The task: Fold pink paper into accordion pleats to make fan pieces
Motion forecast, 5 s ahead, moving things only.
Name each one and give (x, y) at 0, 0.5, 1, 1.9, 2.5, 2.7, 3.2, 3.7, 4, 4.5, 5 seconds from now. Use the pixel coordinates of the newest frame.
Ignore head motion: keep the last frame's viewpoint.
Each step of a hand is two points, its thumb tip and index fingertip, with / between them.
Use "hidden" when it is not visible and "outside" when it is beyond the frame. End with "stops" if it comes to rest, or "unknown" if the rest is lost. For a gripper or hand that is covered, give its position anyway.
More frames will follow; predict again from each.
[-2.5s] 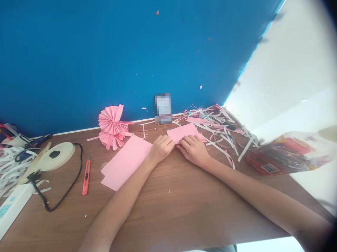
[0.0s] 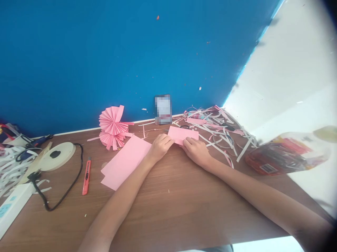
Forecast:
small pink paper sheet with accordion pleats: (183, 135) (183, 136) (176, 134) (177, 135) (178, 137) (179, 137) (180, 138) stops
left hand: (171, 142)/(174, 143) (175, 146)/(179, 145) (167, 141)/(171, 142) (172, 144)/(172, 146) (171, 144)/(173, 146) (171, 145)/(173, 146) (171, 144)/(173, 146) (172, 143)/(172, 144) (170, 141)/(169, 141) stops
right hand: (182, 145)/(186, 147) (183, 145)/(185, 147) (186, 145)/(185, 148) (188, 146)/(185, 148) (191, 148)/(188, 150) (191, 149)/(188, 150) (191, 150)/(188, 151) (189, 149)/(186, 151) (189, 147)/(188, 151) (188, 148)/(188, 151) (190, 151)/(185, 152)

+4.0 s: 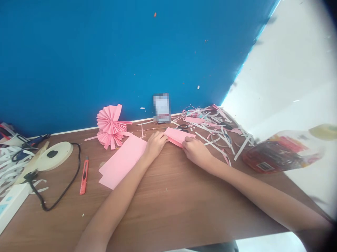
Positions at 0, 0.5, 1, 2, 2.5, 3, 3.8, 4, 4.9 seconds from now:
right hand: (187, 146)/(187, 149) (186, 147)/(186, 150) (189, 150)/(183, 151) (195, 149)/(188, 147) (194, 144)/(189, 144) (194, 140)/(192, 141) (197, 142)/(193, 143) (196, 141)/(193, 143) (193, 138)/(194, 141)

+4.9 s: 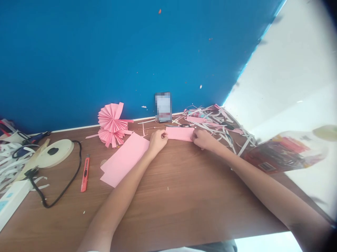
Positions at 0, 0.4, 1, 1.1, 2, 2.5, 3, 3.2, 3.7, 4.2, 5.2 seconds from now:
left hand: (166, 137)/(168, 137) (165, 138)/(171, 139) (174, 145)/(178, 138) (177, 146)/(178, 138) (181, 142)/(180, 133) (170, 138)/(177, 132) (166, 143)/(169, 142) (169, 144)/(172, 144) (168, 138)/(171, 140) (170, 142)/(170, 141) (170, 142)/(170, 140)
right hand: (194, 137)/(195, 140) (192, 140)/(188, 139) (190, 144)/(182, 140) (188, 144)/(183, 141) (188, 138)/(185, 136) (188, 144)/(182, 143) (186, 143)/(185, 143) (191, 143)/(187, 144) (190, 139)/(188, 140) (185, 142)/(184, 142) (186, 141)/(184, 138)

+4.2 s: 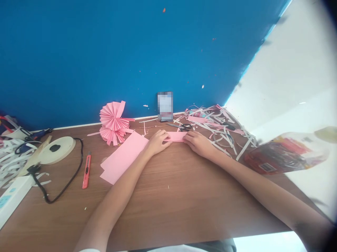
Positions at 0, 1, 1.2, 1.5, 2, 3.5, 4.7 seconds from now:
small pink paper sheet with accordion pleats: (177, 137) (178, 136) (177, 136) (177, 136) (178, 136) (175, 137) (180, 129)
left hand: (171, 141)/(171, 140) (171, 141)/(171, 139) (171, 140)/(172, 139) (172, 140)/(172, 143) (174, 138)/(171, 139) (166, 137)/(166, 140) (179, 142)/(175, 145)
right hand: (186, 141)/(184, 141) (187, 140)/(185, 138) (186, 140)/(185, 139) (187, 143)/(179, 140) (186, 145)/(177, 140) (184, 140)/(184, 141) (193, 130)/(190, 133)

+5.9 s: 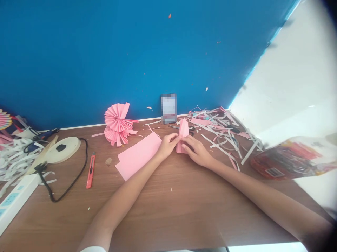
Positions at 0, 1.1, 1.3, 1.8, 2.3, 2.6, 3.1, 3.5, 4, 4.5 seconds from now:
small pink paper sheet with accordion pleats: (183, 135) (181, 142) (183, 142) (180, 141) stops
left hand: (181, 136)/(184, 137) (177, 145)/(180, 142) (176, 141)/(178, 141) (176, 143)/(177, 141) (174, 144)/(175, 143) (172, 143)/(172, 144) (172, 143)/(173, 144) (167, 142)/(173, 145) (166, 142)/(177, 143) (168, 143)/(180, 145)
right hand: (185, 145)/(180, 142) (192, 146)/(188, 148) (193, 143)/(187, 143) (188, 144)/(186, 143) (189, 143)/(186, 142) (188, 143)/(188, 143) (190, 142)/(189, 142) (193, 145)/(183, 143) (190, 146)/(180, 142) (193, 146)/(184, 143)

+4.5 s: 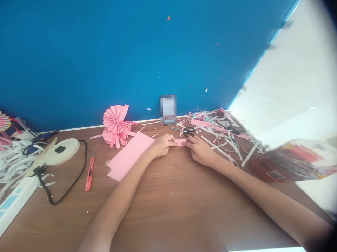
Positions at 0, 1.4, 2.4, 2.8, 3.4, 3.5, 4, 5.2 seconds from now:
small pink paper sheet with accordion pleats: (180, 142) (181, 141) (179, 133) (174, 130) (182, 145) (182, 144) (180, 143) (177, 144)
left hand: (168, 145)/(180, 147) (179, 143)/(179, 142) (181, 141)/(179, 140) (173, 132)/(176, 129) (178, 147)/(179, 147) (177, 146)/(178, 146) (172, 142)/(174, 144) (176, 141)/(172, 143)
right hand: (193, 148)/(184, 145) (184, 144)/(185, 144) (187, 146)/(186, 146) (193, 144)/(192, 136) (190, 148)/(187, 149) (191, 147)/(188, 149) (190, 142)/(187, 144) (187, 151)/(177, 145)

